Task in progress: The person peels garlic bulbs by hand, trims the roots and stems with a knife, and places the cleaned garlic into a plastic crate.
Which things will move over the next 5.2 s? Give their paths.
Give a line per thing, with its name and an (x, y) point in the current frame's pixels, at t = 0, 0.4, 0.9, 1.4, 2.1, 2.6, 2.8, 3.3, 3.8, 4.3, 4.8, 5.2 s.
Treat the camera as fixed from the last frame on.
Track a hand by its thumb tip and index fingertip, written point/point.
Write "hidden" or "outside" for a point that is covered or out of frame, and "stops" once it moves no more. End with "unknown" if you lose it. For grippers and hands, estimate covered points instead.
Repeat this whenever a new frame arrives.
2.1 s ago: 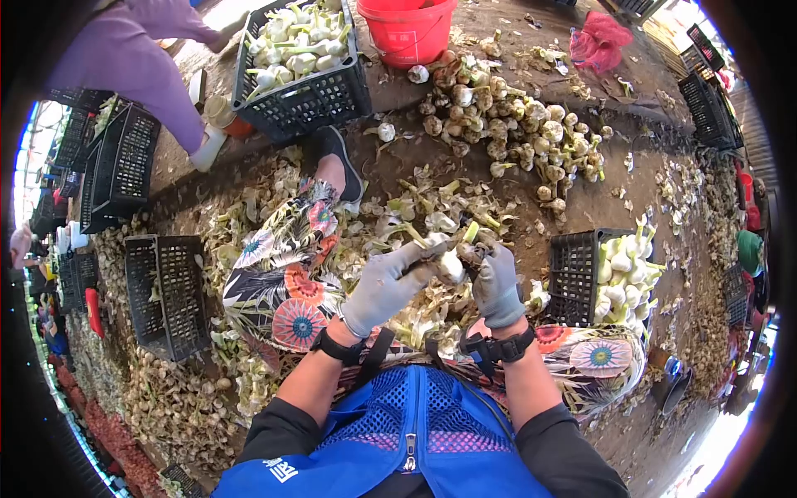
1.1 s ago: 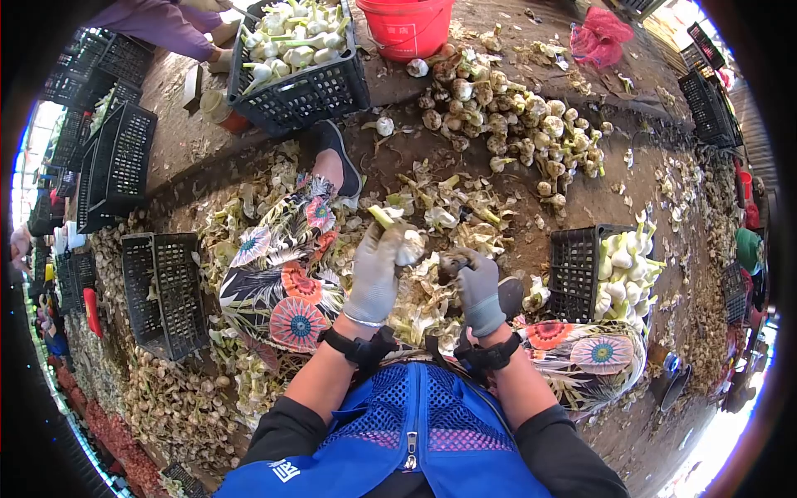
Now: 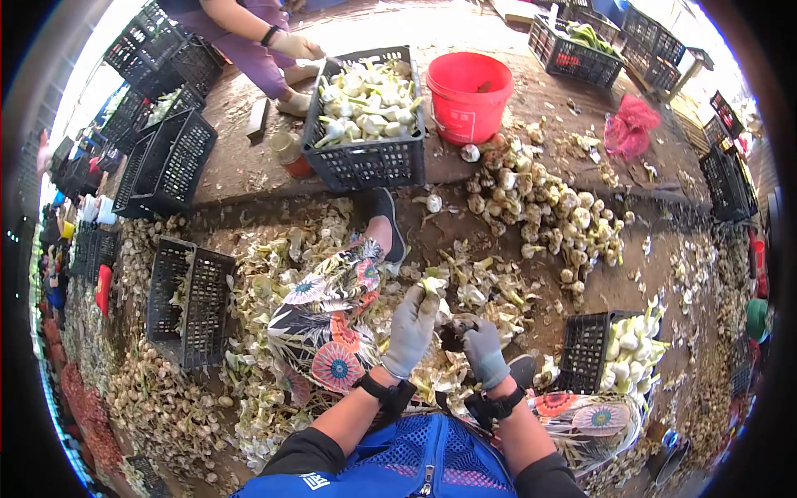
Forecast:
garlic bulb with short green stem: (437, 305) (433, 312) (420, 313) (407, 308) (428, 304) (444, 302) (447, 300) (455, 316) (454, 330) (440, 339) (449, 340) (457, 354)
left hand: (436, 298)/(441, 293) (429, 299)/(434, 291) (406, 295)/(421, 291) (394, 293)/(411, 289) (424, 300)/(426, 287) (449, 307)/(452, 297) (454, 318)/(457, 306) (458, 322)/(455, 313) (455, 342)/(457, 318) (453, 354)/(459, 341) (448, 353)/(455, 329) (450, 363)/(460, 342)
right hand: (457, 326)/(446, 321) (454, 329)/(444, 326) (440, 319)/(432, 322) (422, 326)/(415, 300) (459, 301)/(445, 304) (458, 289)/(464, 269) (449, 292)/(458, 271) (465, 288)/(464, 276) (462, 299)/(466, 286) (436, 327)/(437, 301) (482, 324)/(481, 308) (471, 327)/(471, 309)

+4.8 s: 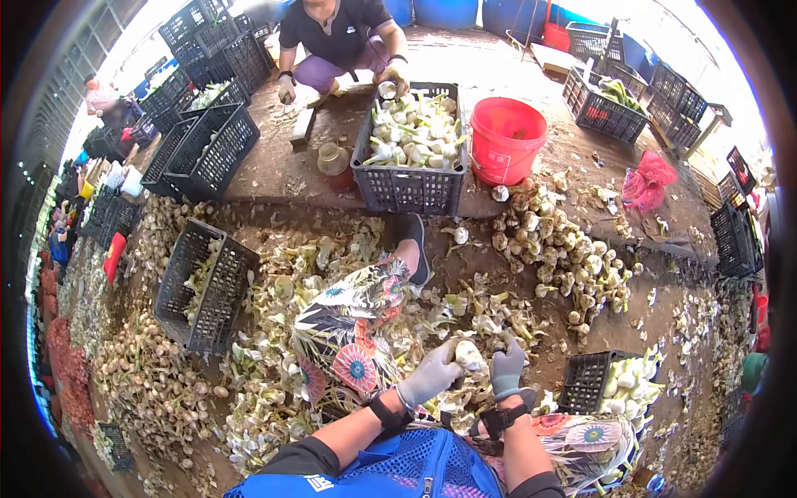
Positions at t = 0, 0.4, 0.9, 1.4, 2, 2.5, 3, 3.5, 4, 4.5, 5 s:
garlic bulb with short green stem: (468, 355) (474, 368) (457, 339) (464, 340) (454, 331) (455, 346) (448, 334) (447, 342) (448, 342) stops
left hand: (467, 367)/(475, 346) (467, 376)/(478, 358) (461, 346)/(464, 336) (451, 345)/(458, 329) (451, 347)/(461, 335) (451, 358)/(463, 359) (443, 348)/(457, 344) (440, 355)/(451, 357) (442, 353)/(454, 350) (445, 354)/(458, 350) (452, 350)/(458, 346)
right hand: (496, 348)/(496, 333) (485, 350)/(487, 333) (501, 335)/(500, 322) (474, 327)/(482, 304) (488, 327)/(493, 308) (465, 316)/(466, 301) (460, 340)/(464, 330) (458, 350)/(464, 340) (461, 354)/(461, 344) (476, 350)/(477, 347) (498, 342)/(491, 328)

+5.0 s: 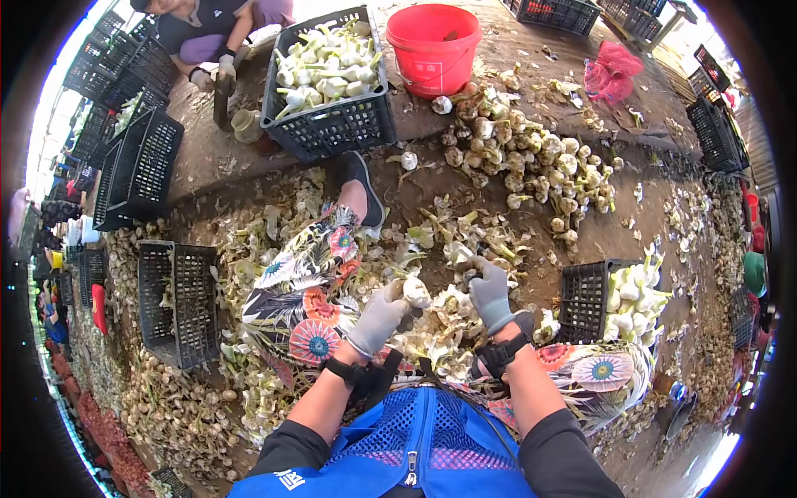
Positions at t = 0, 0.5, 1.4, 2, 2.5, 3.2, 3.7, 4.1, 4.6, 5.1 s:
garlic bulb with short green stem: (416, 293) (372, 154) (216, 283) (297, 125) hidden hidden hidden hidden hidden hidden
white garlic bulb with thin stem: (408, 161) (408, 161) (408, 161) (408, 161) (408, 161) (408, 161) (408, 161) (407, 161) (419, 99) (354, 95)
left hand: (415, 301)/(423, 293) (387, 154)/(388, 146) (201, 266)/(226, 269) (307, 126)/(296, 129) (292, 82)/(280, 65) (213, 196)/(204, 194) (319, 212)/(329, 218) (402, 198)/(404, 199) (409, 202)/(411, 204) (412, 200)/(415, 202)
right hand: (471, 277)/(459, 262) (459, 278)/(451, 270) (580, 274)/(552, 287) (498, 293)/(499, 296) (505, 300)/(503, 299) (488, 290)/(485, 289) (465, 251)/(467, 259) (415, 161)/(404, 147) (404, 100)/(418, 77) (441, 108)/(446, 94)

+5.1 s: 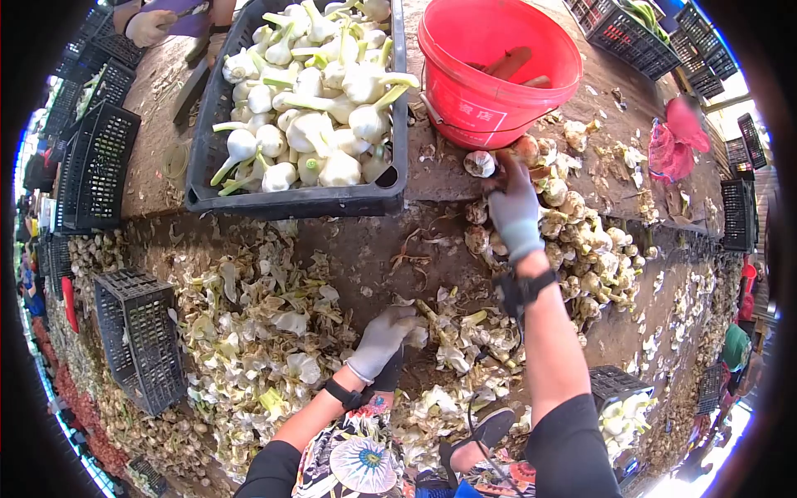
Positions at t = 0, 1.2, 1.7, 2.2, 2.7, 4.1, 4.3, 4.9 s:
white garlic bulb with brown root end: (479, 163) (397, 322) (405, 330) (402, 342) (402, 342) (397, 358) (397, 361) (397, 353)
broad-bladed knife with wooden handle: hidden (487, 346) (480, 350) (424, 347) (394, 370) (391, 384) (388, 384) (406, 374)
left hand: (412, 318)/(414, 310) (411, 353)/(405, 317) (415, 362)/(413, 329) (410, 371)/(405, 336) (398, 376)/(394, 334) (400, 391)/(401, 358) (399, 393)/(403, 361) (402, 393)/(401, 366)
right hand: (483, 183)/(495, 157) (501, 356)/(502, 343) (486, 372)/(488, 367) (445, 391)/(456, 369) (437, 398)/(429, 373) (427, 407)/(425, 380) (430, 407)/(422, 382) (429, 406)/(436, 379)

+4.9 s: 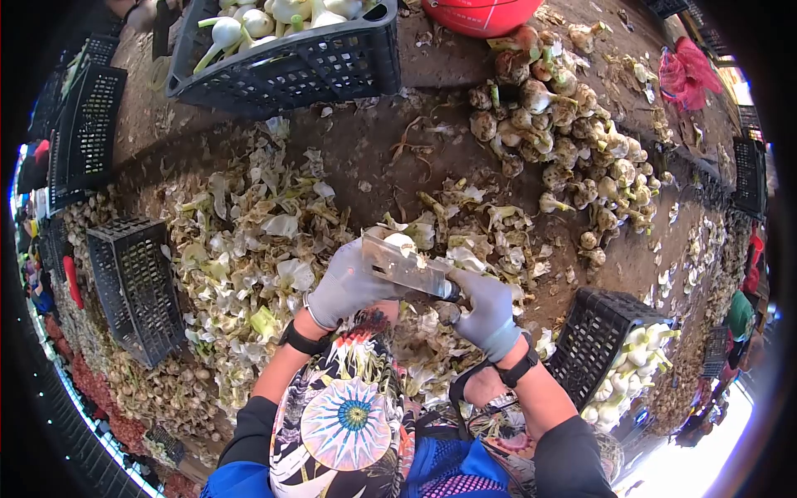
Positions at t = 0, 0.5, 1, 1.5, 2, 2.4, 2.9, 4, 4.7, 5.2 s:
white garlic bulb with brown root end: (400, 248) (386, 245) (390, 252) (381, 255) (341, 275) (351, 239) (398, 235) (349, 152) (660, 330) (636, 423)
broad-bladed knife with wooden handle: (411, 268) (436, 246) (397, 279) (468, 243) (443, 240) (457, 248) hidden hidden (497, 253) (497, 253)
left hand: (407, 287)/(404, 254) (406, 271)/(395, 229) (401, 283)/(397, 243) (404, 284)/(392, 239) (317, 228)/(338, 268) (304, 214)/(348, 222) (398, 262)/(393, 211) (362, 182)/(334, 120) (479, 239)/(465, 179) (498, 291)/(505, 247)
right hand: (439, 308)/(446, 271) (447, 293)/(462, 267) (454, 309)/(441, 271) (469, 281)/(483, 264) (442, 288)/(443, 273) (453, 292)/(463, 279) (435, 245)/(436, 223) (435, 258)/(427, 235) (654, 331)/(672, 324) (639, 423)/(638, 422)

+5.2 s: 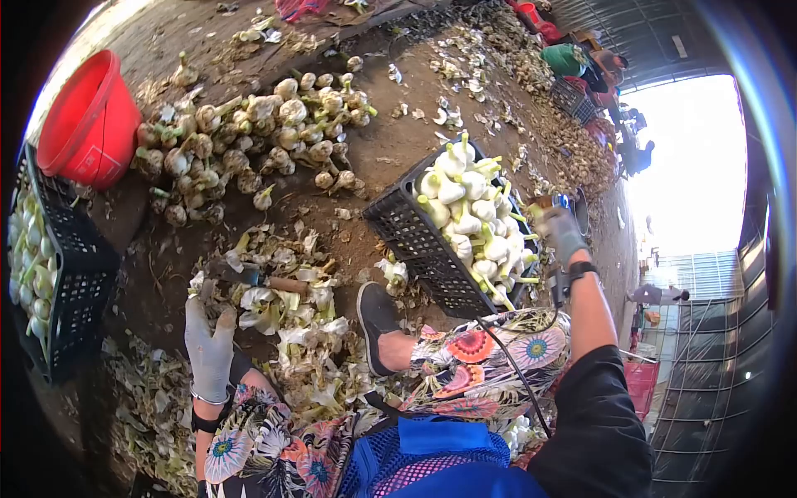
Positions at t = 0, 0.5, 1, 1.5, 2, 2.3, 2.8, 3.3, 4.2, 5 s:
small garlic bulb with brownish skin: hidden hidden (207, 214) (185, 298) (182, 310) (181, 326) (192, 315) (223, 291) (215, 289) (172, 333)
left hand: (226, 314)/(207, 285) (256, 316)/(240, 270) (199, 305)/(196, 297) (189, 302)/(178, 294) (183, 315)/(177, 298) (159, 320)/(183, 312) (178, 318)/(193, 311) (166, 351)/(169, 342) (189, 342)/(184, 334) (175, 334)/(176, 319)
right hand: (544, 217)/(544, 216) (326, 278)/(309, 279) (219, 233)/(204, 226) (208, 277)/(200, 273) (190, 300)/(188, 282) (200, 307)/(184, 300) (193, 317)/(187, 296) (224, 266)/(217, 271) (217, 259)/(203, 273) (208, 339)/(197, 325)

